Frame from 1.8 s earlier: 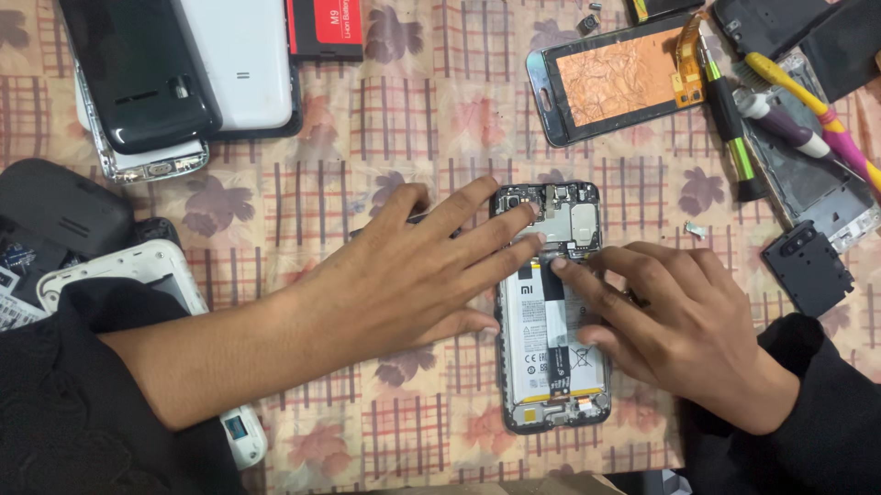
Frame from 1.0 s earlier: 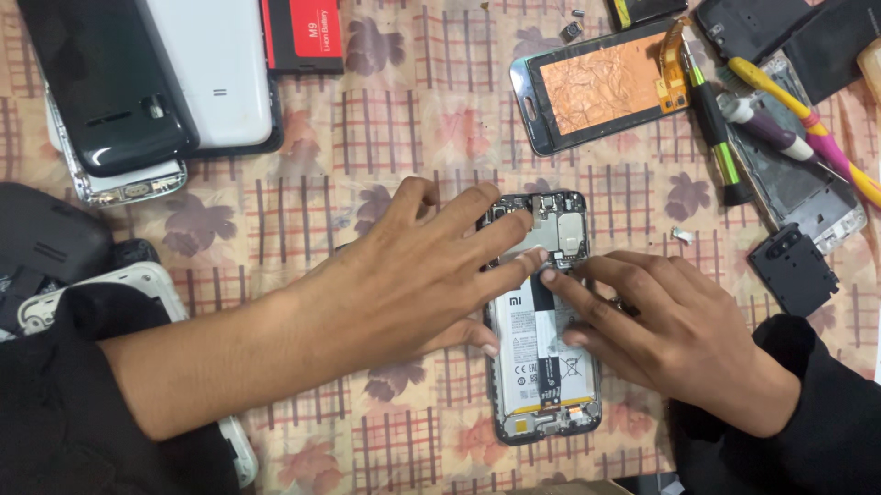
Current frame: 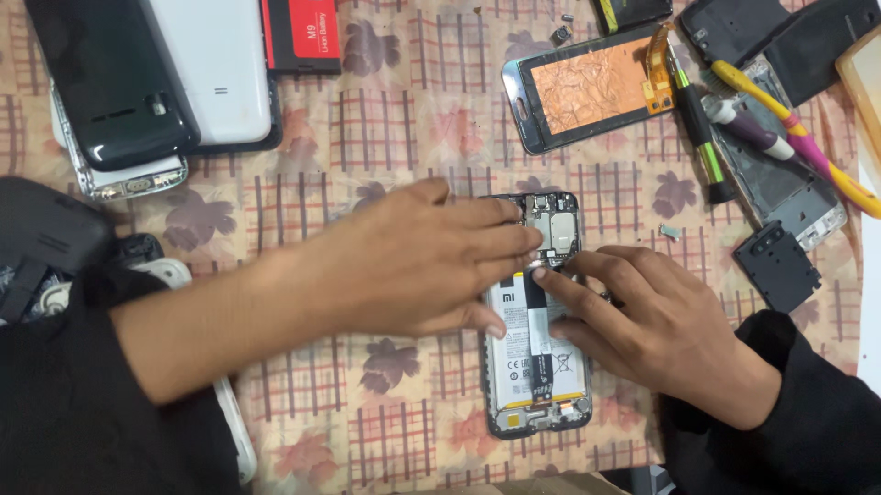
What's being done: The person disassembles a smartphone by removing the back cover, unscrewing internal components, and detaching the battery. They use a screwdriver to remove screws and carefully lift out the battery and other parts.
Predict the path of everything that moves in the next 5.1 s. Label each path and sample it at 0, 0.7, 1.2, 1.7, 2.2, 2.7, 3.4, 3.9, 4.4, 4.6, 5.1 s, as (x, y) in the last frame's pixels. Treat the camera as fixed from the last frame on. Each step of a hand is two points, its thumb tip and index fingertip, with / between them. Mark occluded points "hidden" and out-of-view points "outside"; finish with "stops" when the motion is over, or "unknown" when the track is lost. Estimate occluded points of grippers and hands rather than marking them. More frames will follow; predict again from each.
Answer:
left hand: (497, 334)/(512, 250) (504, 329)/(504, 254) (505, 347)/(525, 245) (508, 361)/(515, 246) (503, 365)/(505, 249) (512, 322)/(532, 255) (494, 279)/(513, 257) (475, 286)/(505, 255) (480, 275)/(500, 256) (483, 268)/(506, 249) (481, 279)/(512, 255)
right hand: (554, 326)/(544, 271) (576, 303)/(570, 262) (576, 303)/(568, 260) (571, 299)/(568, 255) (569, 308)/(568, 254) (599, 300)/(582, 263) (557, 353)/(540, 305) (560, 355)/(540, 305) (561, 349)/(540, 301) (561, 315)/(548, 265) (561, 313)/(554, 259)

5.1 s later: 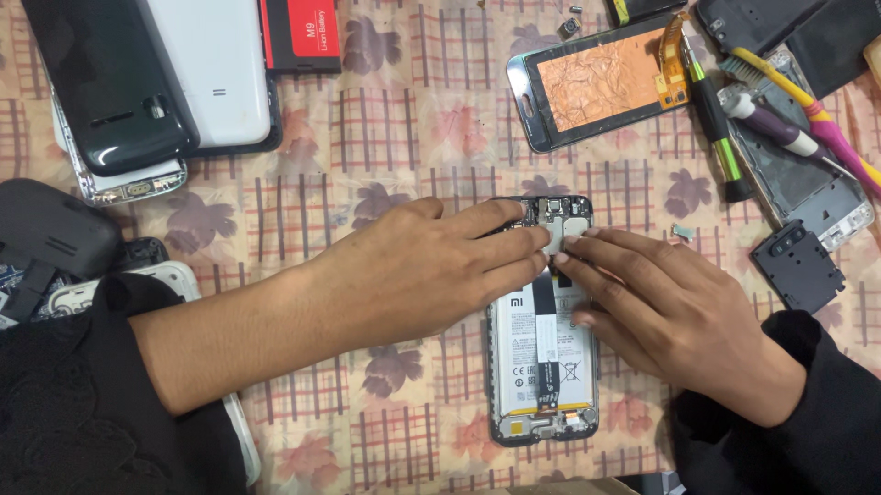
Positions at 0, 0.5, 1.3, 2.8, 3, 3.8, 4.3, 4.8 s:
opened Mi smartphone: (542, 320) (542, 320) (542, 320) (542, 320) (542, 320) (542, 320) (546, 317) (544, 286)
small charging circuit board: (627, 319) (627, 319) (627, 319) (627, 319) (627, 319) (627, 319) (630, 324) (605, 360)
left hand: (494, 280)/(526, 256) (500, 275)/(527, 254) (486, 277)/(527, 240) (500, 280)/(540, 255) (499, 281)/(529, 251) (504, 262)/(545, 235) (502, 368)/(560, 274) (490, 332)/(554, 246)
right hand: (576, 314)/(568, 260) (572, 303)/(566, 255) (568, 316)/(563, 253) (611, 333)/(613, 260) (612, 311)/(624, 248) (730, 174)/(750, 136) (639, 354)/(638, 308) (642, 399)/(648, 384)

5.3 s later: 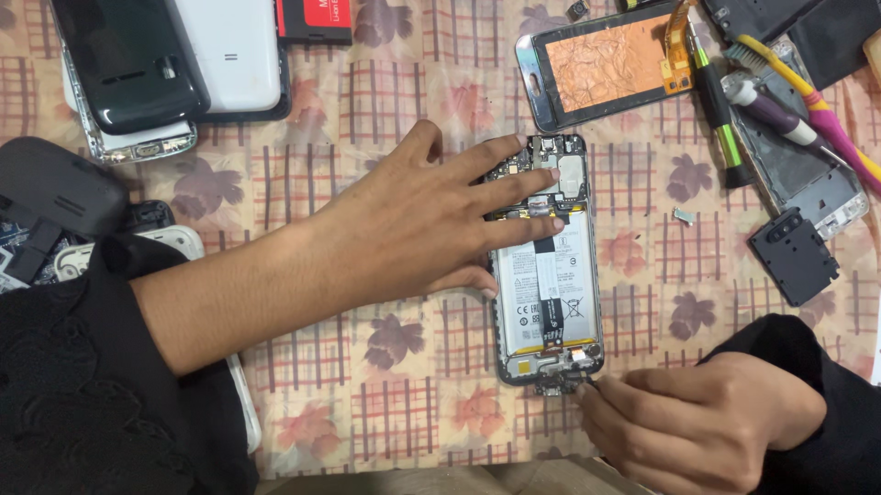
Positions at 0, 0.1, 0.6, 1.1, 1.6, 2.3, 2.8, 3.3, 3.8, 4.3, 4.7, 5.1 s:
small charging circuit board: (564, 384) (566, 384) (570, 386) (570, 369) (587, 356) (569, 360) stops
left hand: (486, 295)/(554, 226) (488, 297)/(554, 227) (488, 298)/(555, 228) (487, 298)/(554, 226) (514, 433)/(564, 397) (499, 451)/(516, 397) (518, 441)/(530, 390) (522, 435)/(534, 386) (527, 438)/(538, 394) (514, 442)/(521, 395) (501, 440)/(508, 395) (502, 428)/(515, 393)
right hand: (614, 414)/(595, 400) (616, 413)/(599, 404) (618, 429)/(604, 409) (602, 404)/(587, 391) (636, 370)/(615, 344) (596, 369)/(584, 336) (576, 413)/(589, 374) (601, 388)/(601, 365) (604, 386)/(595, 362) (598, 386)/(592, 361) (596, 377)/(586, 355) (598, 386)/(583, 362)

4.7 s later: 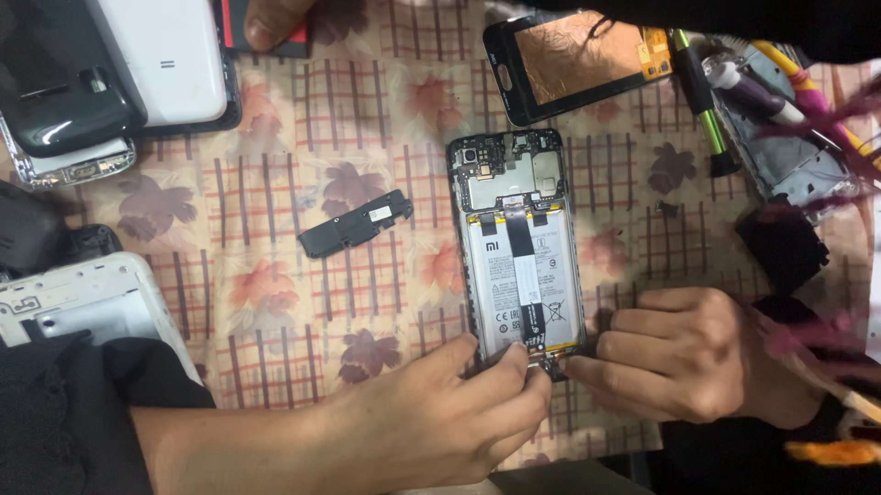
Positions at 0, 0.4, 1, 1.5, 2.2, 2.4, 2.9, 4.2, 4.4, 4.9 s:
small charging circuit board: (552, 366) (556, 367) (556, 365) (570, 371) (569, 368) (564, 368) (570, 355) (540, 371) stops
white phone chassis: (94, 316) (94, 316) (94, 316) (94, 316) (94, 316) (94, 316) (94, 316) (559, 477) outside (833, 184)
black Nokia housing with blue circuit board: (25, 234) (25, 234) (25, 234) (25, 234) (25, 234) (25, 234) (25, 234) (25, 234) (25, 234) (37, 289)
left hand: (491, 448)/(498, 400) (492, 435)/(505, 397) (491, 429)/(521, 392) (506, 417)/(554, 372) (502, 419)/(559, 373) (463, 422)/(526, 369) (111, 369)/(182, 200) (471, 458)/(475, 288) (174, 327)/(41, 181) (90, 268)/outside
right hand: (589, 375)/(578, 354) (591, 384)/(576, 360) (591, 394)/(585, 362) (622, 381)/(596, 361) (609, 390)/(611, 370) (613, 382)/(603, 366) (596, 370)/(601, 356) (606, 382)/(602, 375) (831, 208)/(861, 172) (741, 187)/(825, 118)

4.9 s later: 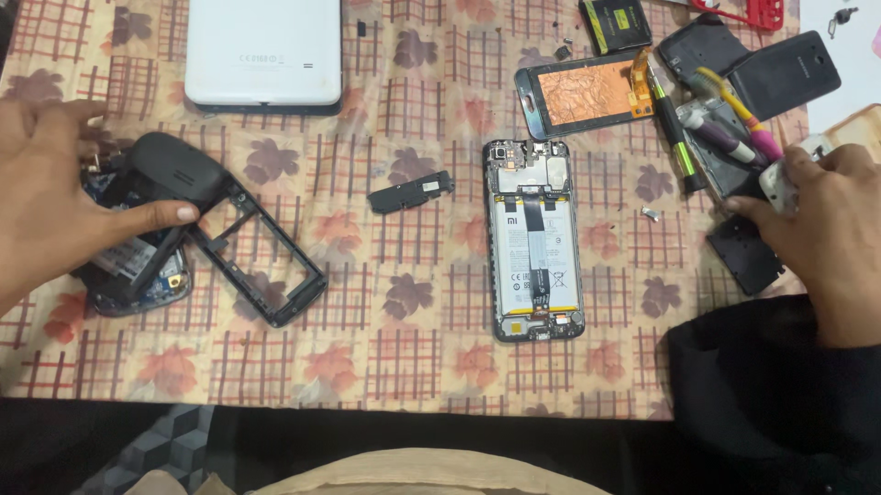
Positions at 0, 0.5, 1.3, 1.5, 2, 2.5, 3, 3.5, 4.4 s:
black Nokia housing with blue circuit board: (145, 220) (149, 224) (138, 228) (109, 213) (656, 251) (790, 125) hidden hidden hidden
hollow black phone frame: (257, 252) (257, 252) (257, 252) (257, 252) (257, 252) (257, 252) (261, 263) (595, 208) (804, 78)
left hand: (184, 215)/(88, 125) (170, 221)/(94, 156) (172, 216)/(152, 179) (182, 171)/(169, 155) (694, 222)/(673, 112) (341, 255)/(319, 124) (228, 269)/(189, 199) (554, 214)/(554, 195) (515, 335)/(559, 306)
right hand: (733, 210)/(796, 152) (745, 188)/(799, 134) (736, 179)/(774, 127) (709, 193)/(726, 150) (692, 344)/(677, 199) (768, 151)/(810, 116) (804, 202)/(832, 182) (627, 300)/(649, 247) (750, 167)/(769, 112)

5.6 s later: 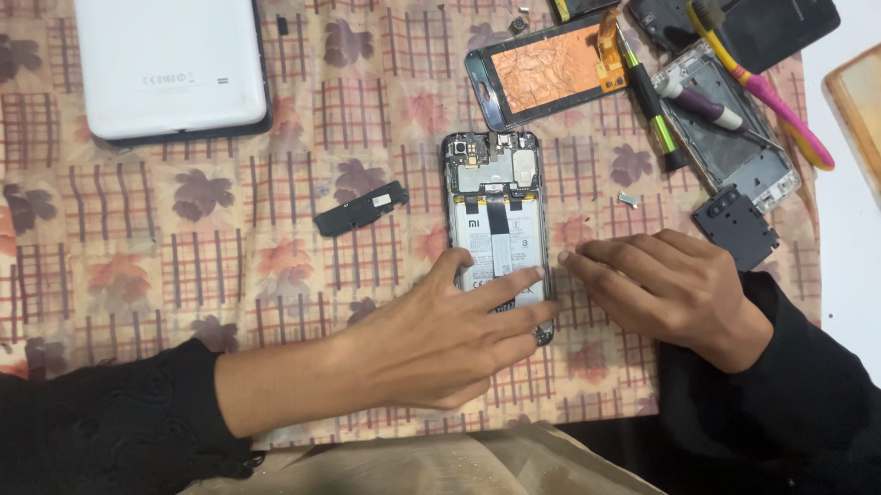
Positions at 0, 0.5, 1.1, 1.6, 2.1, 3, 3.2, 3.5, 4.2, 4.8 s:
black speaker module with white label: (361, 209) (361, 209) (361, 209) (361, 209) (381, 221) (515, 339) (514, 341) (515, 339) (513, 342) (535, 339)
left hand: (497, 364)/(511, 332) (470, 367)/(525, 333) (490, 404)/(529, 328) (471, 336)/(510, 258) (361, 235)/(349, 191) (462, 359)/(488, 320) (460, 359)/(481, 328) (448, 357)/(473, 329) (444, 359)/(461, 335) (474, 342)/(492, 329)
right hand: (587, 270)/(579, 260) (589, 266)/(581, 256) (589, 274)/(585, 261) (594, 263)/(590, 254) (595, 274)/(586, 264) (563, 348)/(546, 330) (563, 340)/(544, 326) (558, 349)/(553, 331) (556, 355)/(548, 340) (569, 351)/(551, 334)

